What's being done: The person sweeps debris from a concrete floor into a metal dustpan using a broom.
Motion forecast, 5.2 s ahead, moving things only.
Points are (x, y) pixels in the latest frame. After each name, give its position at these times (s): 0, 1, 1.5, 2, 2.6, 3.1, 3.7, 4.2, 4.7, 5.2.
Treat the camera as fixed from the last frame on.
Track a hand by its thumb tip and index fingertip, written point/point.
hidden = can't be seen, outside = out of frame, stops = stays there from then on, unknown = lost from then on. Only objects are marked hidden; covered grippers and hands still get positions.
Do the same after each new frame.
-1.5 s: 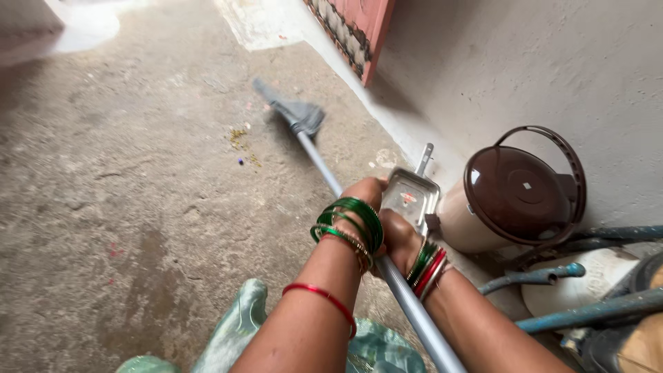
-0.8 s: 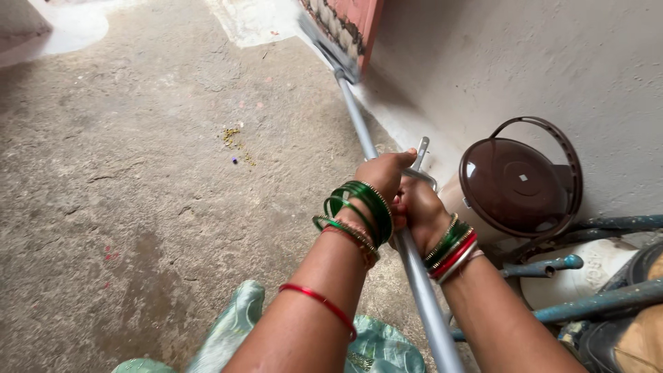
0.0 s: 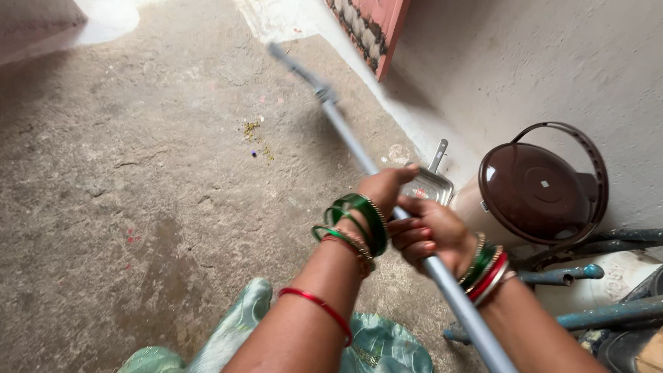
grey long-handled broom: (369, 168) (375, 171) (389, 158) (322, 188) (382, 159) (335, 176) (265, 155) (326, 189) (240, 188) (310, 185)
left hand: (412, 168)/(405, 180) (414, 174)/(410, 202) (400, 168)/(401, 178) (377, 173)/(362, 190) (380, 173)/(379, 183) (365, 176)/(353, 190) (296, 144)/(285, 162) (365, 174)/(373, 195) (267, 182)/(277, 194) (336, 183)/(347, 192)
right hand: (395, 196)/(416, 219) (414, 199)/(414, 217) (403, 178)/(399, 184) (384, 238)/(383, 256) (390, 167)/(388, 178) (378, 221)/(384, 241) (283, 160)/(291, 181) (345, 199)/(362, 225) (284, 209)/(303, 224) (344, 233)/(366, 235)

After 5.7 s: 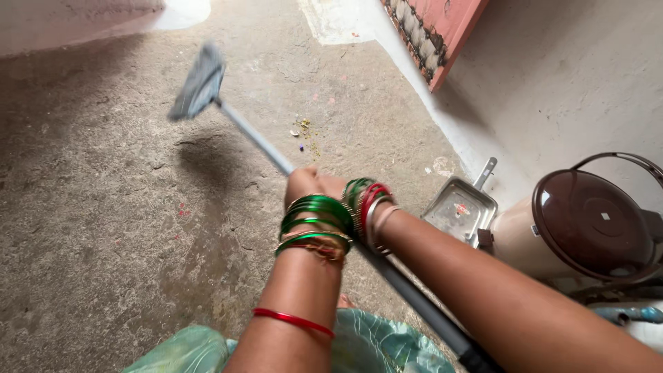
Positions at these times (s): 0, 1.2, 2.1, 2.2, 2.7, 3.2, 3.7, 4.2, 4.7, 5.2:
grey long-handled broom: (284, 166) (285, 177) (281, 169) (265, 185) (346, 188) (432, 119) (401, 131) (421, 182) (419, 140) (416, 214)
left hand: (308, 167)/(320, 177) (306, 176)/(323, 180) (310, 172)/(323, 180) (294, 175)/(307, 182) (379, 197)/(392, 204) (460, 137)/(448, 143) (431, 130)/(421, 135) (417, 153)/(406, 164) (418, 147)/(405, 158) (399, 141)/(391, 149)
right hand: (333, 213)/(348, 216) (329, 227)/(338, 217) (336, 207)/(345, 205) (327, 211)/(336, 211) (380, 236)/(389, 241) (439, 131)/(426, 149) (404, 145)/(401, 149) (447, 191)/(429, 206) (429, 142)/(415, 153) (435, 221)/(415, 233)

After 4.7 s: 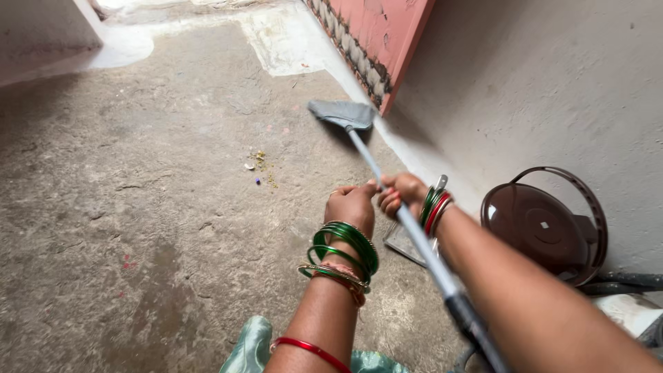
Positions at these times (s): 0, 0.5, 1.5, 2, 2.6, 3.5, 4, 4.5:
grey long-handled broom: (376, 174) (379, 249) (338, 185) (383, 171) (331, 200) (333, 188) (373, 238) (292, 223)
left hand: (373, 185)/(362, 195) (355, 180)/(349, 187) (369, 185)/(358, 199) (413, 175)/(405, 187) (382, 185)/(369, 200) (370, 186)/(355, 202) (364, 187)/(350, 198) (357, 189)/(343, 200)
right hand: (386, 175)/(374, 187) (398, 254)/(380, 268) (386, 237)/(395, 255) (413, 209)/(406, 227) (389, 255)/(402, 271) (381, 250)/(390, 271) (416, 285)/(397, 299) (354, 289)/(347, 306)

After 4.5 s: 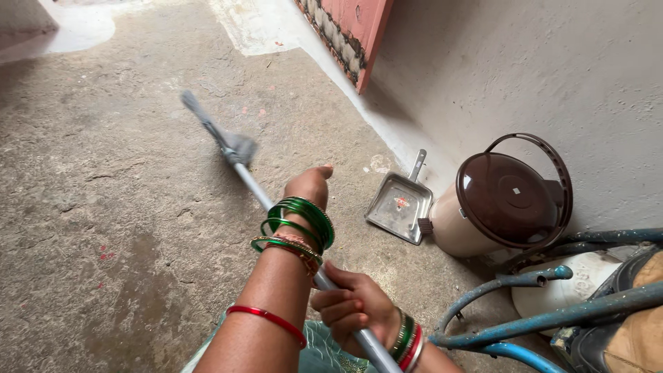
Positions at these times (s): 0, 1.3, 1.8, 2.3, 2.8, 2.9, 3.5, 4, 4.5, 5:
grey long-handled broom: (266, 202) (346, 211) (373, 166) (293, 173) (327, 161) (311, 170) (325, 151) (312, 158) (320, 152) (349, 187)
left hand: (332, 165)/(319, 177) (333, 167)/(320, 181) (333, 166)/(321, 176) (329, 163)/(318, 183) (368, 154)/(355, 179) (355, 155)/(343, 178) (348, 152)/(339, 173) (340, 159)/(325, 177) (349, 149)/(340, 175) (344, 150)/(339, 166)
right hand: (332, 263)/(324, 279) (398, 266)/(387, 287) (380, 166)/(375, 175) (332, 209)/(347, 228) (352, 197)/(366, 202) (345, 211)/(361, 212) (358, 191)/(374, 218) (337, 204)/(351, 211) (360, 195)/(358, 217) (362, 198)/(360, 212)

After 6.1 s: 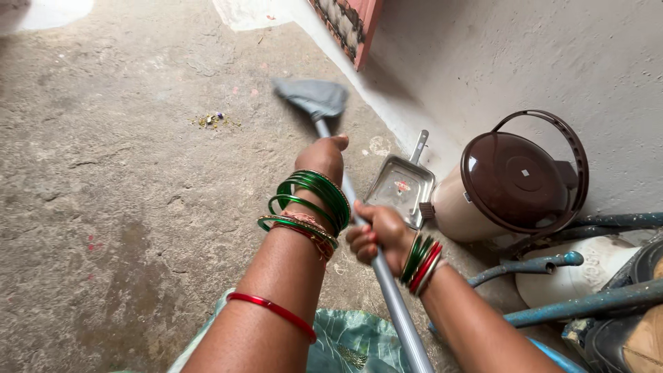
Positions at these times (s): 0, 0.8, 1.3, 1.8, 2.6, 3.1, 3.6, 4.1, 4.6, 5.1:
grey long-handled broom: (349, 192) (364, 166) (297, 155) (368, 169) (322, 135) (321, 139) (312, 143) (321, 130) (316, 137) (315, 144)
right hand: (363, 203)/(359, 219) (375, 178)/(370, 194) (357, 205)/(374, 225) (376, 169)/(373, 184) (370, 182)/(365, 203) (356, 189)/(353, 201) (371, 196)/(365, 214) (349, 176)/(353, 186) (375, 188)/(369, 206) (350, 203)/(357, 214)

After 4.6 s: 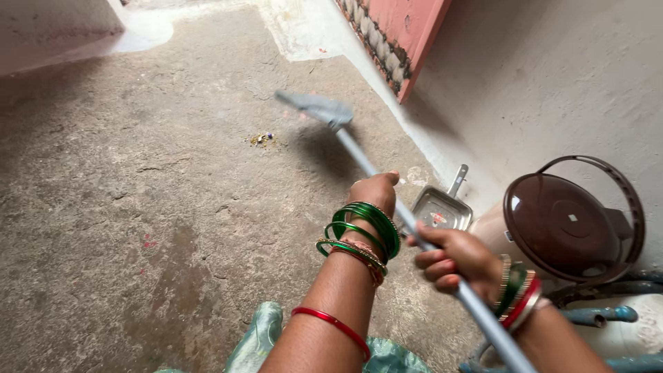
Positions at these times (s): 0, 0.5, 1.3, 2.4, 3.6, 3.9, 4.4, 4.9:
grey long-handled broom: (370, 171) (366, 177) (411, 181) (403, 206) (369, 165) (331, 192) (409, 187) (337, 177)
left hand: (396, 173)/(384, 189) (404, 177)/(383, 194) (400, 181)/(387, 198) (401, 174)/(392, 191) (395, 170)/(381, 185) (390, 173)/(372, 191) (381, 174)/(367, 193) (365, 179)/(355, 194)
right hand: (423, 225)/(416, 243) (393, 236)/(401, 248) (422, 189)/(419, 202) (414, 209)/(410, 225) (402, 212)/(402, 227) (381, 247)/(398, 256) (416, 192)/(413, 204) (366, 212)/(381, 225)

